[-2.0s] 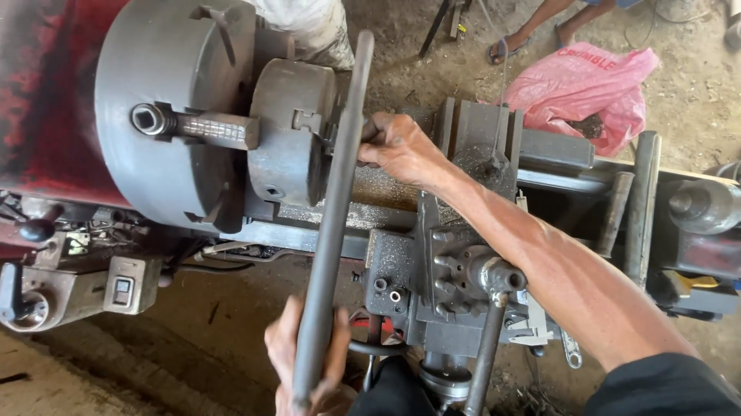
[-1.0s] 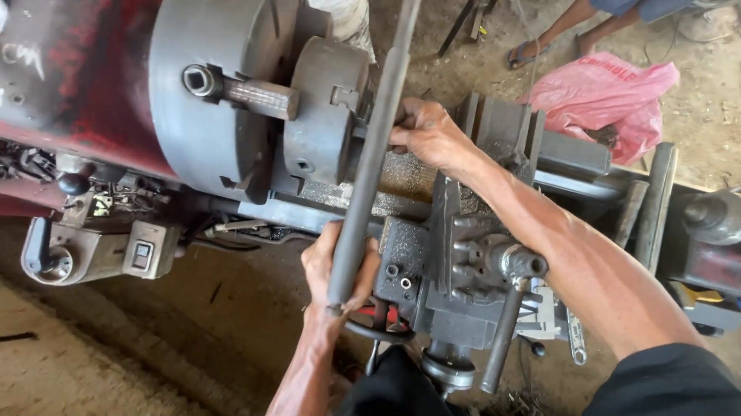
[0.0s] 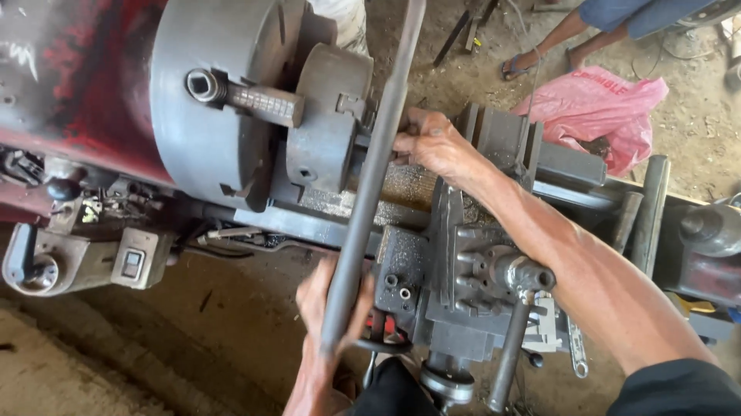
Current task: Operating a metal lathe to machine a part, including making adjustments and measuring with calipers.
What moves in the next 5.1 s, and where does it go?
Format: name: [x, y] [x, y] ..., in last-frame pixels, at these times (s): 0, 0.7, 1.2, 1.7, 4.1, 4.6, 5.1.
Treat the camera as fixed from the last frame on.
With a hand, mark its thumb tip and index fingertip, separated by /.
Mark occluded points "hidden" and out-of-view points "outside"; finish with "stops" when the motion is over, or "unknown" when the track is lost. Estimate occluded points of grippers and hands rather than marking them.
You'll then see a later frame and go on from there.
gray metal hacksaw: [373, 173] [355, 234] outside outside hidden hidden hidden
small round brass piece: hidden [450, 155] outside outside hidden hidden [307, 400]
left hand: [366, 280]/[348, 267] [352, 409]/[332, 378] outside outside [89, 231]/[84, 228] outside unknown
right hand: [382, 142]/[386, 139] [465, 163]/[443, 152] outside outside unknown

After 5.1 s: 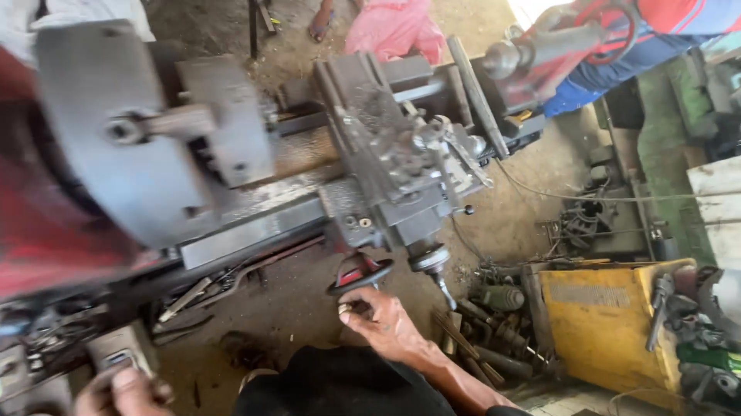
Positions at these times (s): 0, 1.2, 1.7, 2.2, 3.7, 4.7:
small round brass piece: [345, 309] [444, 238] [383, 320] outside hidden hidden
right hand: [344, 313]/[342, 302] [460, 231]/[454, 229] [380, 308]/[372, 308] [289, 346]/[281, 347] [367, 294]/[365, 288] [523, 173]/[518, 172]

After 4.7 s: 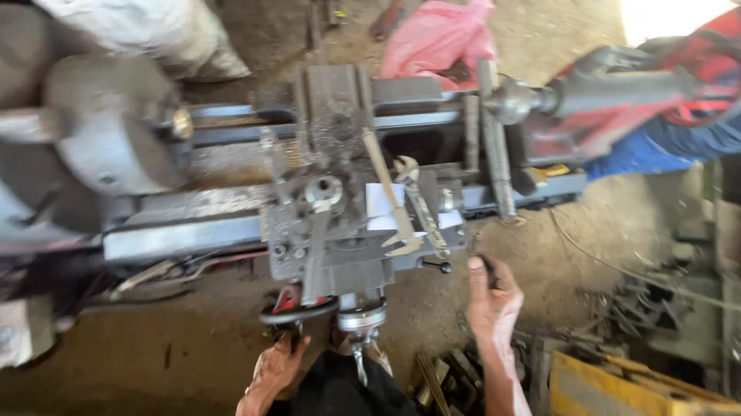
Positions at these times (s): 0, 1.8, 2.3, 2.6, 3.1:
yellow-handled paintbrush: hidden [200, 360] [176, 225] [218, 198] [226, 183]
left hand: [306, 338]/[298, 338] [218, 352]/[233, 310] [172, 236]/[166, 224] [219, 200]/[202, 181] [236, 184]/[207, 167]
right hand: [477, 265]/[479, 258] [264, 351]/[247, 323] [238, 350]/[242, 328] [238, 340]/[237, 318] [208, 340]/[203, 323]

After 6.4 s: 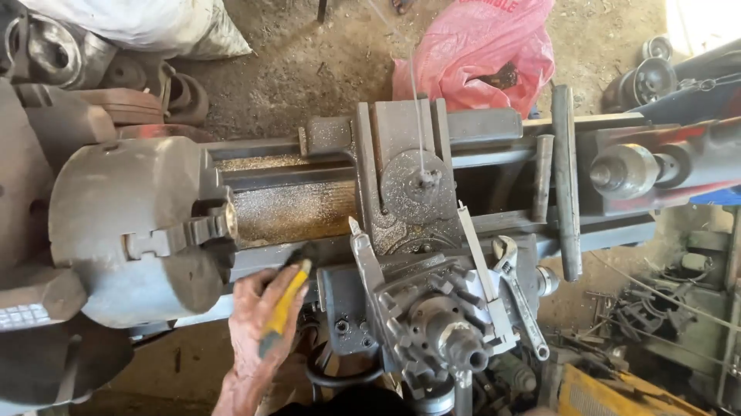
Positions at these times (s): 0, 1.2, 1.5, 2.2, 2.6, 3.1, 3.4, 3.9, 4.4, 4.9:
yellow-handled paintbrush: [287, 298] [210, 262] [356, 199] [393, 203] [409, 200] [378, 195] [375, 176] [346, 73] [321, 186] [330, 192]
round-based gauge stand with wire pointer: [417, 185] [291, 165] [361, 110] [394, 126] [390, 133] [392, 134] [392, 133] [364, 130] [335, 141] [338, 136]
left hand: [300, 289]/[287, 266] [242, 235]/[232, 231] [384, 207]/[383, 198] [391, 218]/[393, 219] [409, 211]/[416, 212] [384, 199]/[386, 203] [374, 182]/[383, 182] [348, 73]/[351, 71] [324, 188]/[316, 189] [340, 180]/[331, 188]

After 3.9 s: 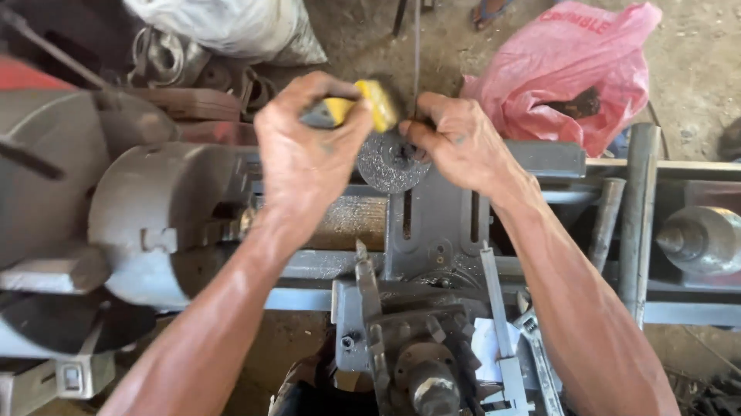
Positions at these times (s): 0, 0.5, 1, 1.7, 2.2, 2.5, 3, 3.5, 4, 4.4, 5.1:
yellow-handled paintbrush: [353, 109] [312, 216] [327, 221] [328, 178] [328, 157] [328, 147] [306, 120] [335, 134] [290, 107] [299, 117] [300, 116]
round-based gauge stand with wire pointer: [395, 156] [360, 165] [364, 162] [434, 185] [439, 190] stops
left hand: [357, 109]/[358, 107] [315, 218]/[308, 219] [338, 211]/[329, 217] [262, 125]/[256, 129] [306, 157]/[296, 146] [333, 141]/[321, 144] [325, 134]/[299, 138] [354, 153]/[328, 161] [311, 125]/[288, 134] [319, 141]/[301, 145] [320, 134]/[292, 132]
right hand: [408, 130]/[420, 144] [356, 134]/[365, 151] [375, 128]/[378, 146] [444, 142]/[448, 162] [449, 151]/[445, 165] [447, 151]/[445, 163] [443, 151]/[444, 164] [445, 152]/[445, 163] stops

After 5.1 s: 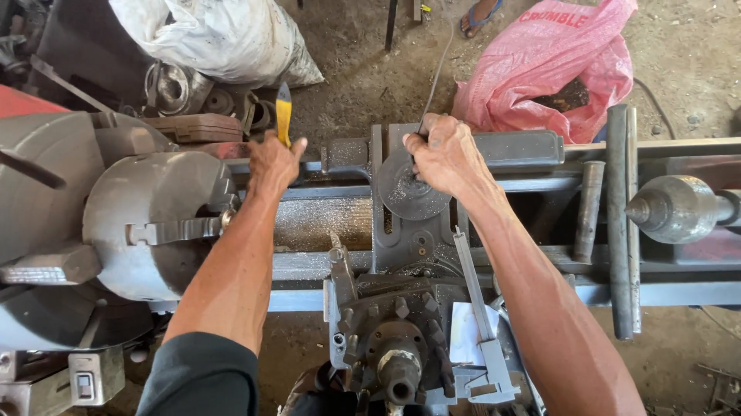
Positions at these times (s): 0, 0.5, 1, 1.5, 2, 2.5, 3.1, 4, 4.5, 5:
yellow-handled paintbrush: [284, 125] [276, 115] [295, 131] [307, 137] [271, 128] [288, 125] [309, 142] [298, 147] [307, 135] [316, 185]
left hand: [304, 140]/[278, 141] [295, 140]/[270, 144] [315, 146]/[291, 146] [326, 150]/[303, 150] [290, 144]/[269, 144] [301, 143]/[281, 141] [320, 154]/[303, 155] [300, 151]/[289, 159] [317, 152]/[301, 152] [337, 185]/[332, 180]

